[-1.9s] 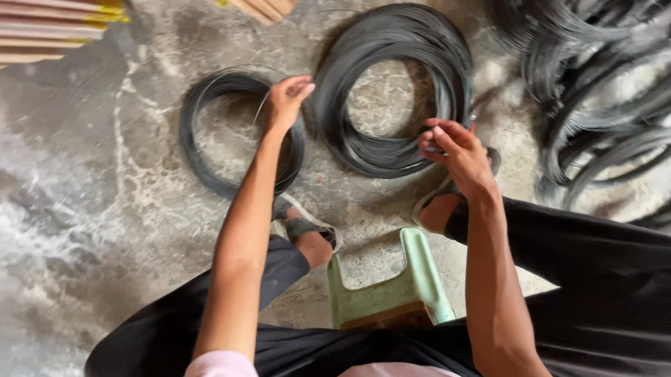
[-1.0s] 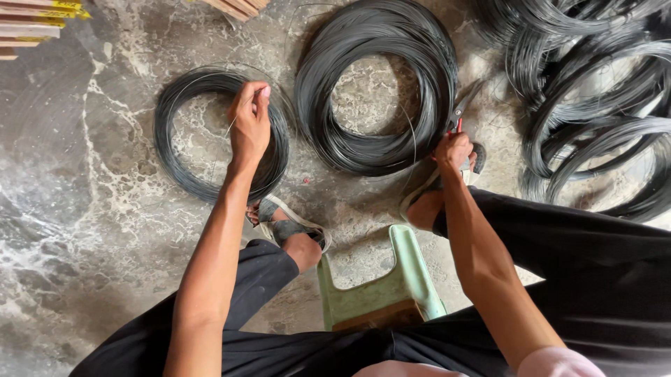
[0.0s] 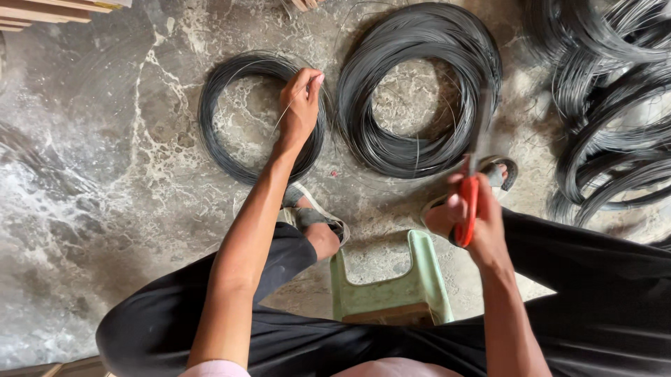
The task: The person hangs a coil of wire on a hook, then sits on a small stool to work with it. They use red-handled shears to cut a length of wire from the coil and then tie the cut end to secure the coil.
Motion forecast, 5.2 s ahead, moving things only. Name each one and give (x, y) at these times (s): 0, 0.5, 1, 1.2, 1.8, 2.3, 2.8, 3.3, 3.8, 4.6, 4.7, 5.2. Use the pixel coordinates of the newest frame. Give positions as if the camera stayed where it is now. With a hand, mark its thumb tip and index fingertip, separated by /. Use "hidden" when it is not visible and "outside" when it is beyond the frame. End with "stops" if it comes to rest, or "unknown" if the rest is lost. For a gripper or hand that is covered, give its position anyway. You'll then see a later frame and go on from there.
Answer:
red-handled shears: (472, 173) (343, 140) (343, 123) (343, 126) (412, 142) (508, 136) (515, 141) (479, 142) (422, 146) (385, 168) (392, 168) (421, 167)
small coil of dark wire: (262, 118) (262, 118) (262, 118) (262, 118) (262, 118) (262, 118) (262, 118) (252, 120) (238, 119) stops
left hand: (321, 76)/(323, 76) (311, 76)/(313, 77) (303, 81)/(306, 85) (300, 78)/(303, 82) (243, 62)/(248, 69) (228, 92)/(249, 108) (326, 154)/(303, 140) (313, 158)/(300, 144) (340, 136)/(341, 126) (314, 81)/(320, 84) (304, 73)/(312, 75) (396, 181)/(402, 178)
right hand: (446, 198)/(452, 177) (355, 135)/(320, 155) (323, 127)/(321, 145) (324, 133)/(331, 156) (384, 148)/(395, 158) (486, 132)/(494, 147) (493, 136)/(504, 152) (456, 137)/(466, 150) (403, 154)/(417, 161) (365, 197)/(380, 186) (377, 195)/(395, 185) (411, 184)/(425, 173)

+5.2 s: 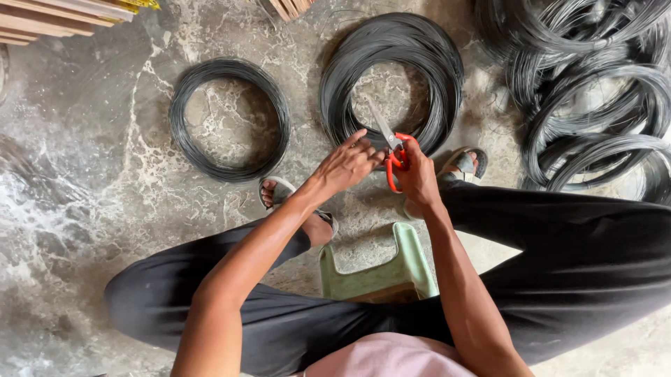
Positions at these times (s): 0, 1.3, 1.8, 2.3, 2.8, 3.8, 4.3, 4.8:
red-handled shears: (394, 148) (471, 139) (395, 152) (402, 112) (401, 101) (410, 96) (402, 101) (399, 125)
left hand: (373, 161)/(378, 159) (394, 182)/(406, 172) (401, 172)/(420, 153) (405, 178)/(407, 173) (413, 190)/(412, 183) (422, 190)/(425, 183) (424, 185)/(424, 190) (427, 174)/(426, 166)
right hand: (387, 165)/(398, 153) (450, 139)/(455, 146) (390, 162)/(398, 161) (384, 114)/(389, 134) (391, 97)/(390, 117) (395, 94)/(398, 124) (379, 100)/(385, 130) (381, 129)/(390, 147)

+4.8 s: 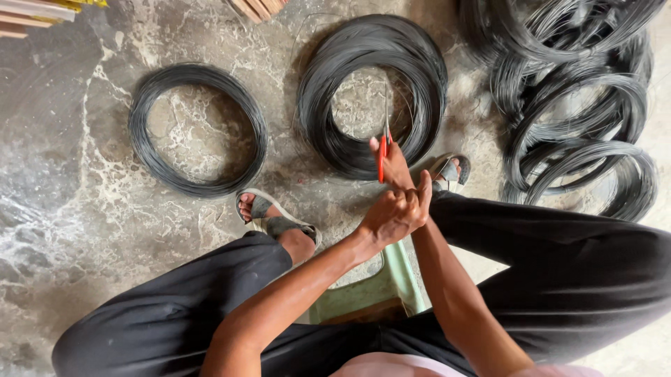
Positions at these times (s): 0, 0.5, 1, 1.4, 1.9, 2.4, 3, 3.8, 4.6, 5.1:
red-handled shears: (385, 136) (450, 142) (447, 135) (457, 201) stops
short thin strand of wire: hidden hidden hidden (377, 175) (389, 191) (379, 177) (365, 180) (416, 172) (443, 181) (446, 182)
left hand: (418, 198)/(417, 190) (415, 188)/(431, 164) (358, 173)/(366, 153) (360, 196)/(379, 177) (327, 210)/(343, 197) (269, 185)/(273, 178) (215, 191)/(222, 186) (244, 198)/(251, 195) (242, 194)/(250, 181) (240, 202)/(264, 197)
right hand: (366, 139)/(375, 157) (435, 146)/(453, 153) (443, 150)/(451, 151) (439, 140)/(392, 133) (473, 167)/(464, 156) (525, 168)/(522, 160) (522, 165)/(517, 158) (602, 149)/(608, 143) (652, 170)/(654, 169) (656, 162)/(661, 162)

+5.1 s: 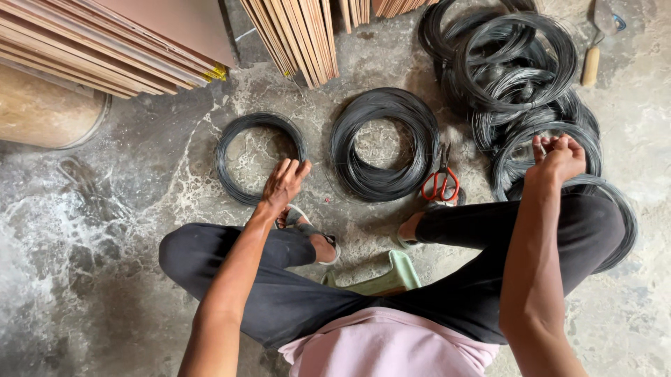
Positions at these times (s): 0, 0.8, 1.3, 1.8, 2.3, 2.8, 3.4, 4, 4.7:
short thin strand of wire: (425, 153) (401, 149) (412, 156) (405, 164) (411, 155) (421, 150) (355, 161) (381, 154) (374, 159)
left hand: (290, 169)/(306, 163) (293, 171)/(292, 169) (382, 195)/(383, 179) (391, 173)/(401, 163) (386, 168)/(405, 152) (384, 168)/(399, 154) (359, 169)/(368, 161) (338, 155)/(344, 145) (302, 160)/(309, 147)
right hand: (563, 140)/(564, 138) (536, 123)/(533, 120) (448, 139)/(445, 135) (409, 157)/(412, 153) (427, 148)/(427, 144) (462, 142)/(464, 136) (438, 145)/(431, 143) (466, 141)/(452, 144) (475, 147)/(463, 149)

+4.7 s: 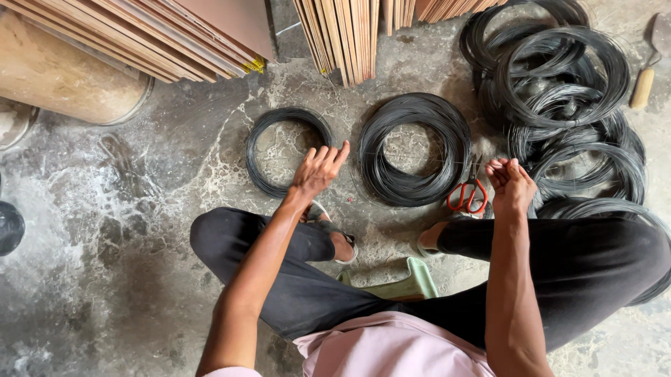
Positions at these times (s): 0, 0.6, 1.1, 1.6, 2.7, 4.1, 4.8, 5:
small coil of dark wire: (290, 153) (290, 153) (290, 153) (290, 153) (288, 148) (284, 148) (280, 146) (275, 140)
short thin strand of wire: (409, 161) (431, 155) (420, 160) (440, 174) (431, 131) (430, 139) (419, 134) (402, 149)
left hand: (337, 155)/(346, 143) (330, 158)/(345, 146) (317, 169)/(321, 160) (315, 181)/(326, 174) (333, 170)/(318, 161) (330, 163)/(323, 166) (314, 164)/(310, 163) (302, 148)/(294, 146)
right hand: (515, 159)/(502, 160) (559, 147)/(544, 150) (548, 146)/(536, 144) (575, 150)/(582, 142) (432, 136)/(425, 133) (428, 143)/(421, 141) (420, 139)/(414, 129) (403, 151)/(395, 145)

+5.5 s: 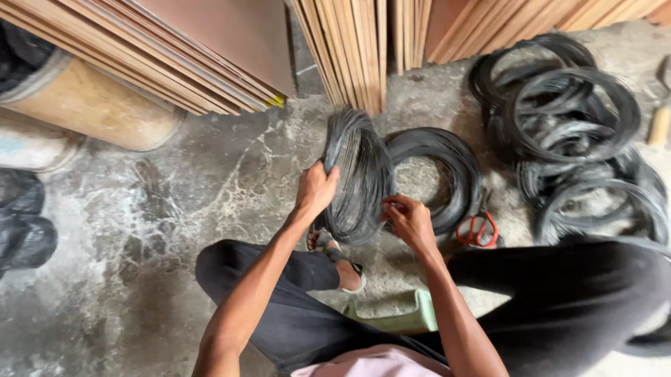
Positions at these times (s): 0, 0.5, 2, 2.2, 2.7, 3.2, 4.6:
small coil of dark wire: (356, 176) (393, 191) (389, 169) (390, 172) (394, 185) (388, 185) (384, 190)
short thin strand of wire: (388, 204) (389, 184) (381, 148) (390, 155) (390, 177) (388, 186) (391, 192)
left hand: (336, 168)/(330, 176) (399, 202)/(389, 189) (380, 165)/(381, 148) (384, 171)/(386, 155) (387, 184)/(392, 170) (379, 182)/(383, 165) (376, 181)/(378, 180)
right hand: (385, 208)/(381, 203) (400, 199)/(397, 205) (386, 161)/(397, 172) (386, 166)/(394, 177) (391, 195)/(390, 192) (391, 192)/(386, 191) (403, 203)/(398, 199)

